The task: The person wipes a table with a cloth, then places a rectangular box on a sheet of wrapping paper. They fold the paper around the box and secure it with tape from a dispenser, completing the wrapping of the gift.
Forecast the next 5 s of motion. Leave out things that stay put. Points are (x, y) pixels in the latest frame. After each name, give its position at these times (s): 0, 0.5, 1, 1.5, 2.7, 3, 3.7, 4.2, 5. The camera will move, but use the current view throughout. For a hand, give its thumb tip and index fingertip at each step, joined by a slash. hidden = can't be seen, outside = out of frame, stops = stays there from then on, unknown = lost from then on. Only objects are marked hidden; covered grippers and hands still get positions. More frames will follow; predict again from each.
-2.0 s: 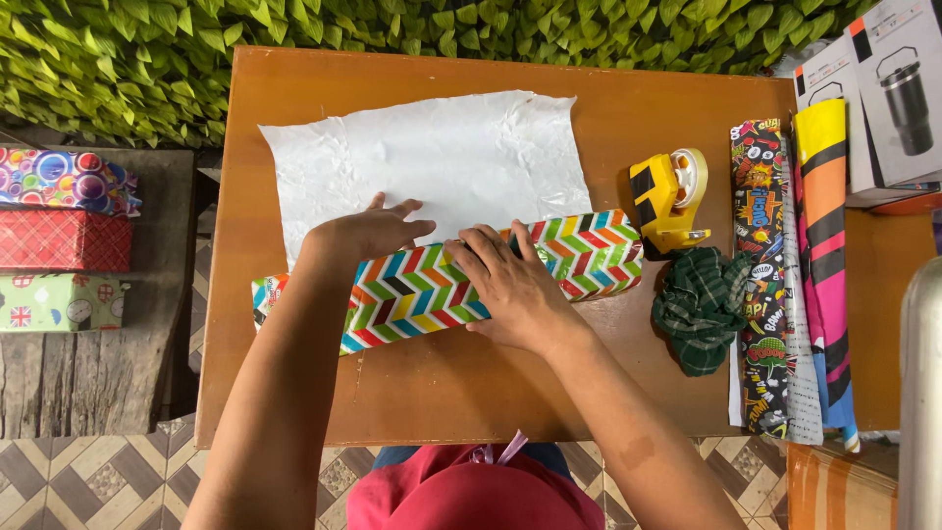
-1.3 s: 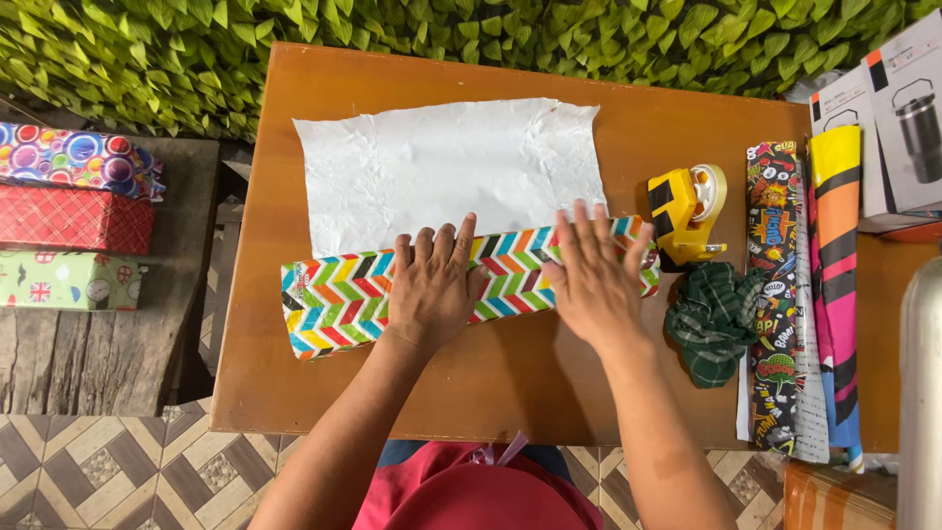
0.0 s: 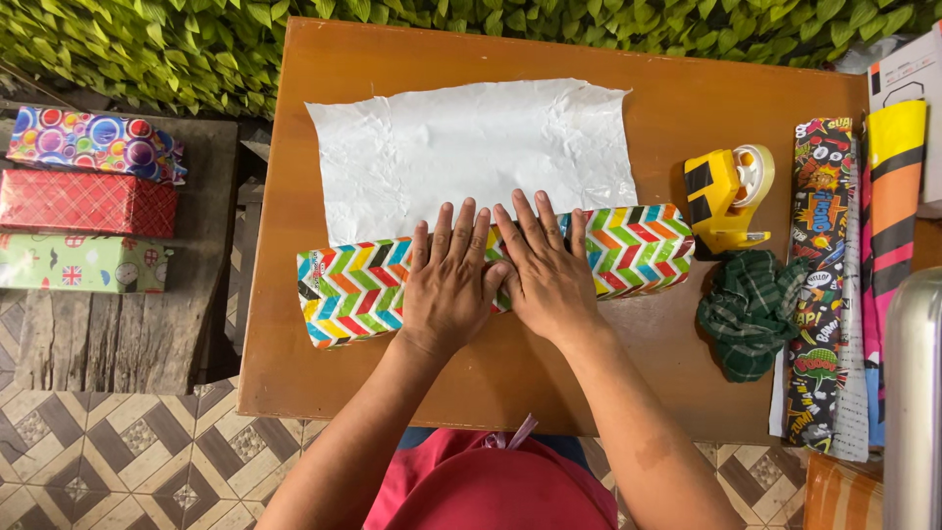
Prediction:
left hand: (503, 265)/(482, 210) (499, 270)/(480, 213) (482, 280)/(464, 218) (494, 278)/(471, 221) (477, 204)/(460, 219) (480, 230)/(443, 196) (490, 221)/(462, 211) (481, 204)/(451, 215) (497, 251)/(486, 199)
right hand: (502, 262)/(499, 210) (539, 247)/(548, 193) (497, 261)/(502, 208) (528, 254)/(536, 199) (514, 318)/(489, 232) (518, 326)/(484, 240) (521, 301)/(511, 238) (525, 252)/(505, 210) (575, 239)/(606, 183)

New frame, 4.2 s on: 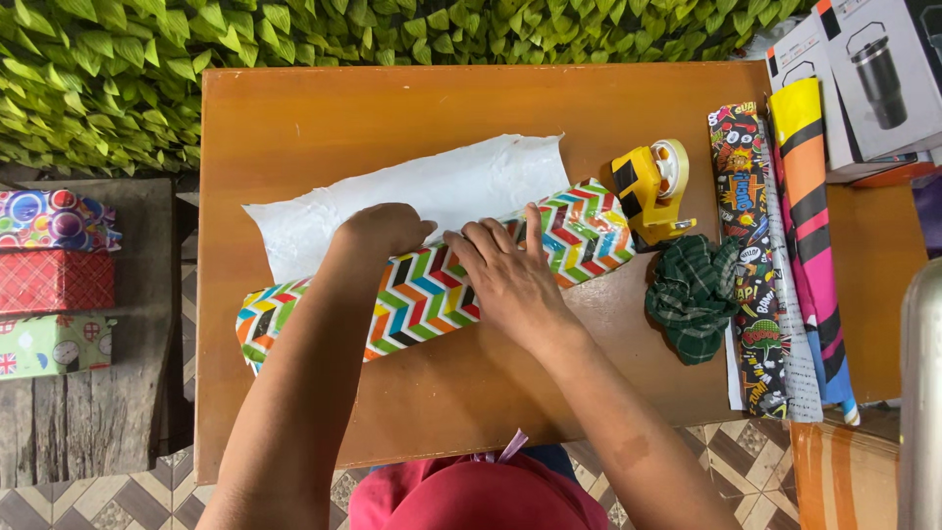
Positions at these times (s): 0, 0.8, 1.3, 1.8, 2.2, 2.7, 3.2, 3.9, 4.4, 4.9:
colorful chevron wrapping paper: (434, 271) (433, 273) (443, 269) (439, 269) (446, 271) (445, 275) (437, 270) (440, 279) (441, 280) (453, 294)
left hand: (433, 226)/(406, 241) (451, 275)/(432, 225) (402, 289)/(375, 234) (446, 296)/(419, 241) (448, 293)/(424, 240) (452, 296)/(424, 240) (401, 212)/(389, 141) (400, 259)/(400, 265) (409, 269)/(403, 244) (435, 300)/(418, 254)
right hand: (479, 270)/(452, 234) (525, 252)/(544, 194) (445, 292)/(447, 236) (472, 284)/(468, 232) (472, 290)/(475, 234) (472, 333)/(472, 247) (476, 317)/(450, 256) (459, 325)/(454, 257) (510, 230)/(498, 221) (533, 272)/(513, 253)

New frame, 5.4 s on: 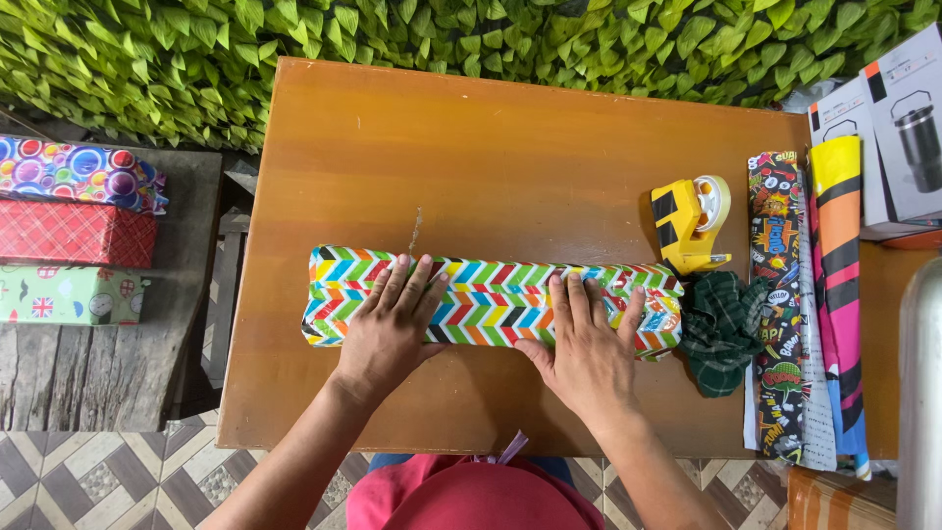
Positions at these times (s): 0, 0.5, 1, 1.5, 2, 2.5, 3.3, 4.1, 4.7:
colorful chevron wrapping paper: (492, 302) (490, 304) (488, 304) (489, 303) (487, 303) (494, 309) (501, 315) (487, 311) (516, 301)
left hand: (446, 348)/(444, 273) (443, 347)/(439, 275) (528, 360)/(521, 274) (533, 354)/(519, 282) (528, 344)/(530, 284) (526, 356)/(542, 284) (550, 341)/(542, 275) (573, 339)/(570, 265) (523, 318)/(503, 264)
right hand: (517, 339)/(561, 277) (517, 338)/(549, 279) (524, 350)/(547, 284) (526, 351)/(554, 284) (533, 356)/(550, 287) (561, 359)/(569, 298) (583, 336)/(581, 279) (587, 334)/(584, 281) (571, 317)/(597, 269)

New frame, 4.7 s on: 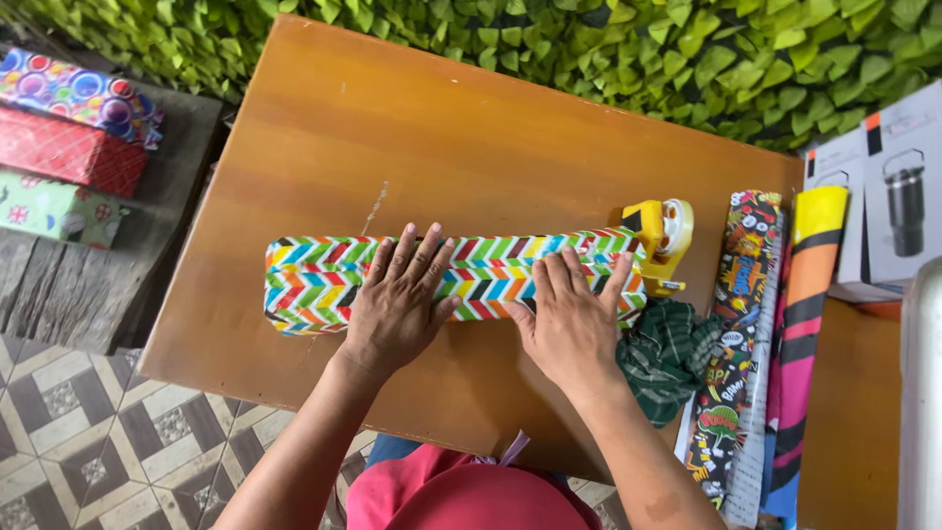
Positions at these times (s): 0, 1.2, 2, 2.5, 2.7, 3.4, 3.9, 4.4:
colorful chevron wrapping paper: (456, 280) (496, 221) (463, 227) (438, 268) stops
left hand: (458, 296)/(448, 239) (476, 270)/(521, 269) (505, 239)/(469, 162) (468, 292)/(482, 215) (468, 291)/(484, 215) (504, 284)/(504, 231) stops
right hand: (510, 306)/(546, 263) (538, 292)/(534, 286) (462, 327)/(454, 295) (517, 285)/(527, 261) (516, 280)/(529, 241) (523, 294)/(525, 275) (512, 318)/(523, 275) (533, 276)/(543, 234)

